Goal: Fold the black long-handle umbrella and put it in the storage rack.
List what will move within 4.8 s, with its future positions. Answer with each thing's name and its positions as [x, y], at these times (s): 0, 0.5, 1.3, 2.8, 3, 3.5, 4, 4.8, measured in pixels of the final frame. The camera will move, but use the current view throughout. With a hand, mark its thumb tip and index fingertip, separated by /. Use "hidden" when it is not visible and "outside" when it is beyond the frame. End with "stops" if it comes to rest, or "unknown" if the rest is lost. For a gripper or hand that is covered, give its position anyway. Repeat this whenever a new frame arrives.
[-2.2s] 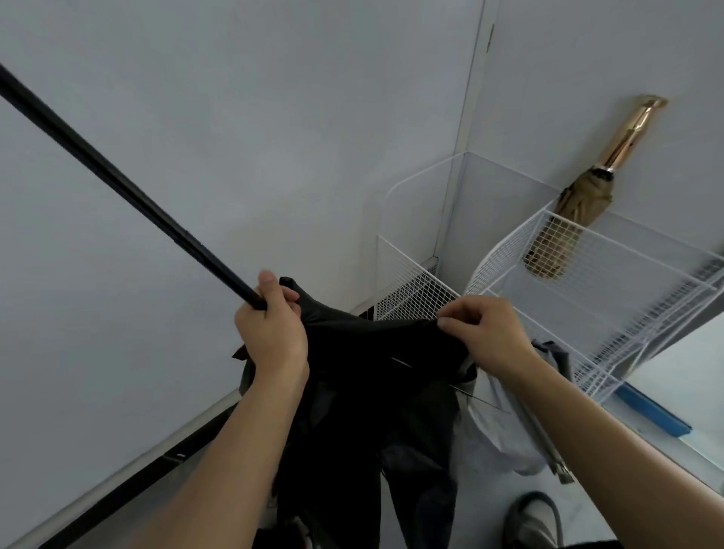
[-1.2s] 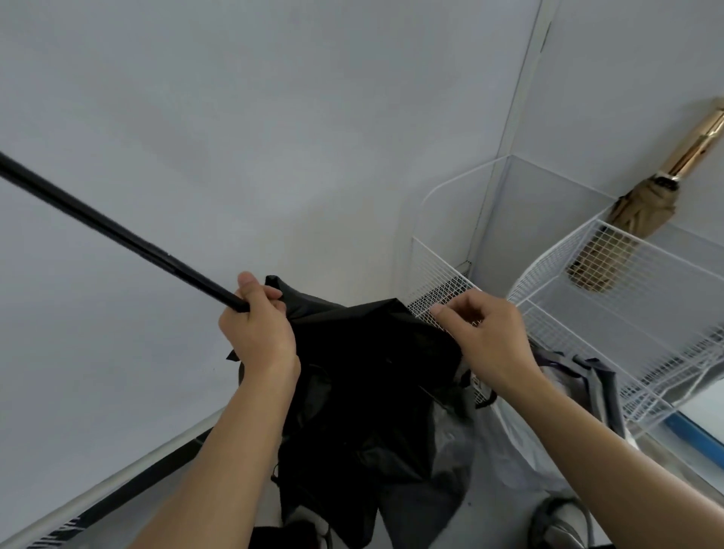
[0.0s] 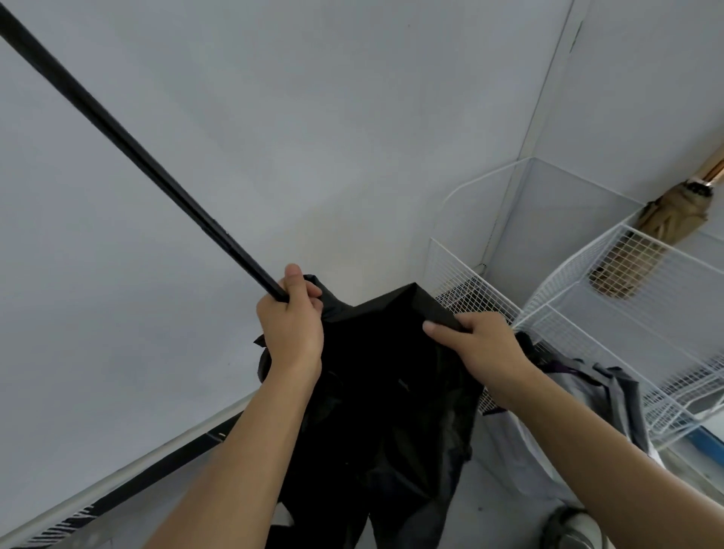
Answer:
black long-handle umbrella: [353, 374] [354, 374] [351, 376] [364, 392] [359, 386] [363, 385] [365, 384] [373, 391]
left hand: [286, 264]/[315, 296] [276, 264]/[310, 292] [282, 268]/[319, 295] [323, 272]/[349, 307] [309, 267]/[338, 302] [300, 271]/[331, 300] [312, 263]/[341, 296] [341, 269]/[364, 305]
right hand: [425, 329]/[428, 340] [438, 322]/[452, 329] [378, 371]/[405, 397] [418, 316]/[430, 322] [381, 384]/[418, 393] [416, 331]/[422, 335] [445, 318]/[443, 304] [427, 335]/[430, 323]

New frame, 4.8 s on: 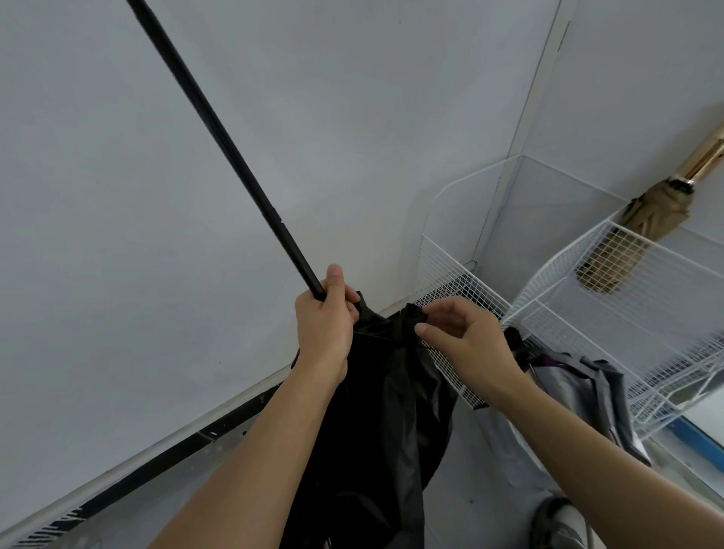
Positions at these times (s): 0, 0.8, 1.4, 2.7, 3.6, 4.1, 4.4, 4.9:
black long-handle umbrella: [365, 385] [374, 366] [461, 360] [466, 394] [461, 392] [485, 399] [500, 407] [487, 411]
left hand: [333, 264]/[356, 300] [310, 255]/[342, 282] [440, 251]/[459, 287] [449, 261]/[462, 303] [441, 262]/[456, 302] [464, 267]/[479, 305] [546, 289]/[552, 311] [492, 287]/[507, 297]
right hand: [418, 329]/[422, 318] [405, 432]/[390, 377] [474, 352]/[492, 362] [576, 373]/[569, 344] [486, 390]/[482, 401] [489, 430]/[534, 355] [541, 464]/[517, 430] [555, 369]/[527, 373]

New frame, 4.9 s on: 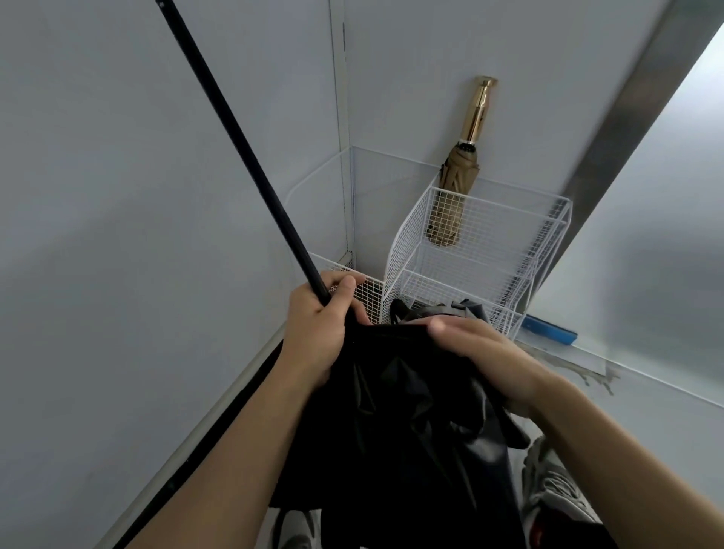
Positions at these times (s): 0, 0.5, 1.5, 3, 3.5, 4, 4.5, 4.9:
black long-handle umbrella: [379, 391] [380, 387] [331, 357] [343, 383] [339, 382] [335, 376] [347, 369] [369, 387]
left hand: [349, 277]/[364, 281] [340, 278]/[356, 283] [237, 278]/[254, 273] [294, 269]/[317, 276] [288, 272]/[309, 279] [274, 275]/[294, 278] [284, 273]/[308, 276] [320, 278]/[340, 286]
right hand: [415, 330]/[400, 341] [453, 299]/[447, 300] [436, 401]/[408, 410] [483, 336]/[460, 316] [437, 332]/[430, 327] [450, 326]/[447, 323] [391, 361]/[398, 373] [433, 317]/[427, 322]

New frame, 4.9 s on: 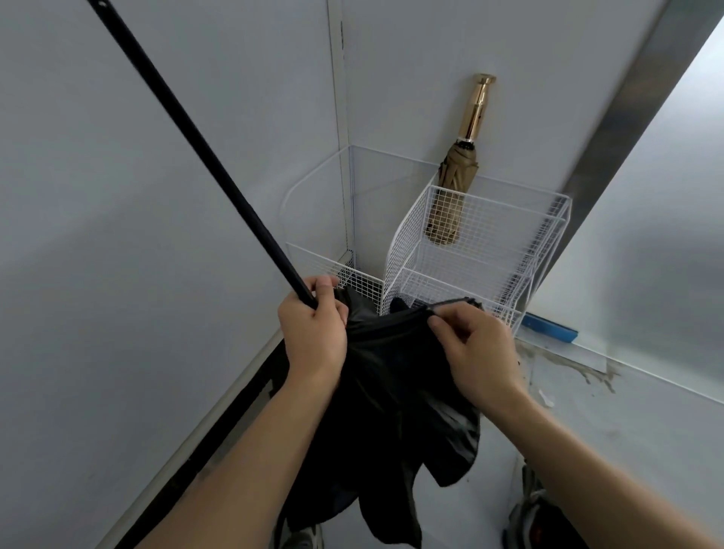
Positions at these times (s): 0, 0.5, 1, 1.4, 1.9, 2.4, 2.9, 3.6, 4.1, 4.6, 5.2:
black long-handle umbrella: [368, 385] [364, 379] [374, 384] [379, 395] [356, 389] [381, 395] [351, 376] [346, 379] [352, 385] [351, 391] [371, 400]
left hand: [318, 277]/[338, 284] [304, 281]/[324, 285] [342, 272]/[364, 288] [377, 289]/[376, 287] [340, 284]/[343, 285] [394, 296]/[392, 297] [314, 270]/[313, 276] [299, 280]/[303, 284] [325, 282]/[329, 290] [340, 283]/[343, 290] [383, 296]/[386, 303]
right hand: [431, 315]/[425, 320] [409, 331]/[404, 312] [396, 391]/[398, 370] [422, 411]/[402, 398] [414, 331]/[421, 353] [432, 306]/[435, 326] [400, 378]/[408, 374] [398, 366]/[392, 349] [425, 334]/[422, 328] [414, 361]/[395, 344] [437, 337]/[443, 330]

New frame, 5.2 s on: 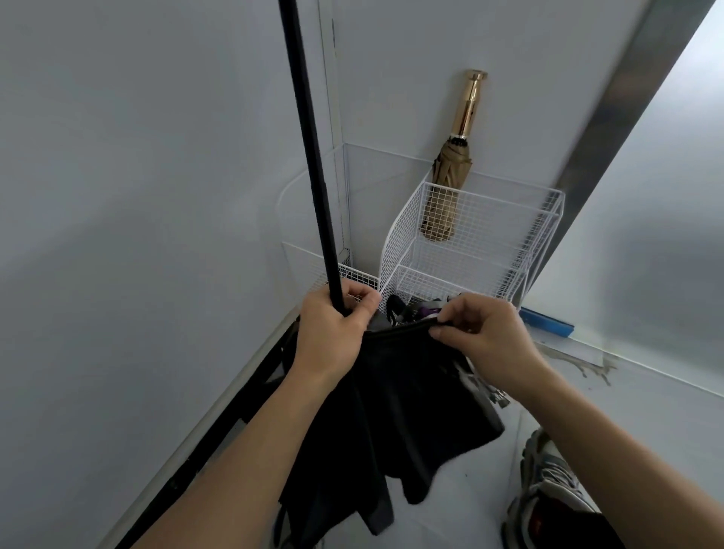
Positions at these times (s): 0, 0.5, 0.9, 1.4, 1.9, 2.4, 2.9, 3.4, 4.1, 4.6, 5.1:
black long-handle umbrella: [364, 396] [358, 388] [380, 386] [342, 390] [355, 385] [330, 392] [351, 390] [373, 396] [375, 385] [371, 390] [336, 393]
left hand: [376, 292]/[378, 299] [338, 276]/[339, 282] [388, 291]/[386, 276] [332, 281]/[333, 285] [351, 281]/[351, 289] [314, 276]/[316, 283] [344, 270]/[338, 307] [401, 318]/[374, 320] [373, 297]/[375, 286] [384, 293]/[378, 294] [354, 295]/[357, 295]
right hand: [429, 332]/[435, 326] [376, 405]/[379, 345] [412, 413]/[396, 401] [394, 372]/[389, 334] [430, 303]/[444, 342] [369, 414]/[375, 343] [413, 319]/[413, 338] [444, 288]/[450, 322] [427, 411]/[422, 394] [403, 414]/[397, 391] [425, 328]/[422, 333]

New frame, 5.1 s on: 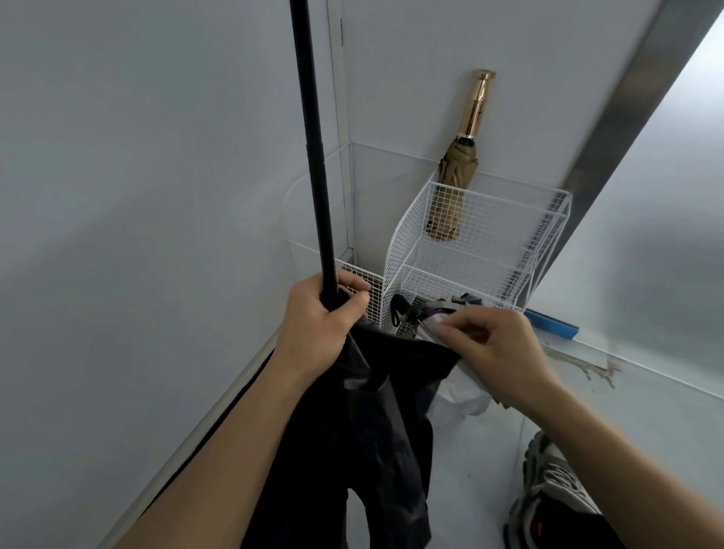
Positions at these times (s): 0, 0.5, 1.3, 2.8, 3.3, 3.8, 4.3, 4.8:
black long-handle umbrella: [345, 391] [358, 389] [366, 388] [373, 404] [367, 404] [367, 398] [366, 396] [373, 404]
left hand: [363, 293]/[367, 293] [365, 285]/[363, 290] [362, 279]/[364, 285] [397, 311]/[395, 309] [386, 312]/[384, 309] [384, 302]/[382, 302] [374, 294]/[373, 297] [395, 306]/[392, 308]
right hand: [434, 327]/[432, 331] [441, 336]/[437, 331] [395, 355]/[405, 357] [431, 351]/[432, 351] [458, 362]/[421, 344] [426, 321]/[435, 333] [400, 355]/[390, 364] [427, 326]/[429, 323]

